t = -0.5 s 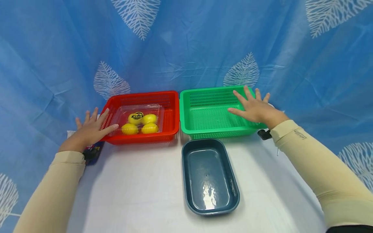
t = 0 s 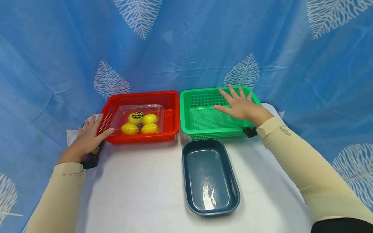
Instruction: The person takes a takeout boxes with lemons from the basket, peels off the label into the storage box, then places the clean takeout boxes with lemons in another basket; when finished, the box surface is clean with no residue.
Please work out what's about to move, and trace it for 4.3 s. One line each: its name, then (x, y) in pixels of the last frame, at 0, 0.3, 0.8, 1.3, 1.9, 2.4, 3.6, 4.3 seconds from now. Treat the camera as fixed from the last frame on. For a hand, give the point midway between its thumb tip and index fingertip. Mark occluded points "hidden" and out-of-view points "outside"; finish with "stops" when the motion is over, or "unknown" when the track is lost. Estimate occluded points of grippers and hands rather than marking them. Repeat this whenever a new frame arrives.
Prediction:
left hand: (106, 122) (105, 126) (97, 127) stops
right hand: (221, 98) (203, 98) (170, 102) (147, 114) (148, 112) (150, 113) (153, 113) (153, 109)

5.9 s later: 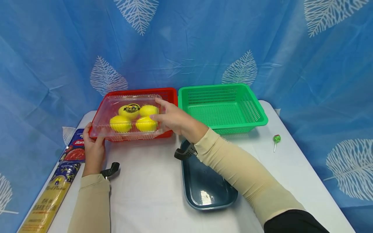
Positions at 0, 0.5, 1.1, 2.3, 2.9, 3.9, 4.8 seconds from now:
clear plastic takeout box with lemons: (131, 118) (132, 132) (136, 153) (145, 163) stops
round black and yellow label sticker: (132, 109) (133, 123) (136, 144) (144, 155) stops
left hand: (97, 126) (98, 128) (97, 126) (97, 127) (97, 127) (97, 127) (84, 134)
right hand: (152, 107) (155, 121) (161, 140) (166, 152) stops

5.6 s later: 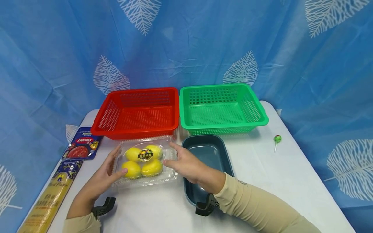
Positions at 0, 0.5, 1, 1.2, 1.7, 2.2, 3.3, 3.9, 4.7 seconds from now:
round black and yellow label sticker: (145, 155) (145, 155) (145, 155) (144, 155) (144, 155) (144, 156) (186, 148) (204, 167) (205, 170)
right hand: (166, 152) (163, 148) (150, 153) (145, 157) (146, 157) (146, 155) (190, 144) (206, 161) (209, 149)

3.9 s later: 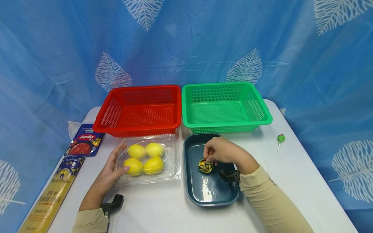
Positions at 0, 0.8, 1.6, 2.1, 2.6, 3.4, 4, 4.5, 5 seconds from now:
right hand: (208, 160) (211, 148) (250, 117) (259, 124) (253, 120) stops

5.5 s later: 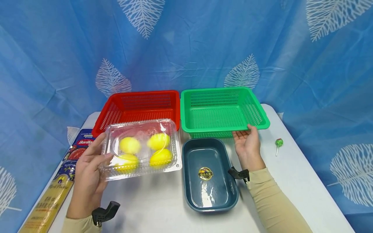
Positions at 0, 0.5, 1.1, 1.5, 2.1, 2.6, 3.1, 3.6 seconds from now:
clear plastic takeout box with lemons: (142, 150) (153, 127) (171, 111) (184, 102) (208, 102) (220, 109) (220, 112) (221, 114)
left hand: (107, 143) (118, 120) (140, 100) (157, 93) (188, 89) (200, 94) (202, 99) (202, 105)

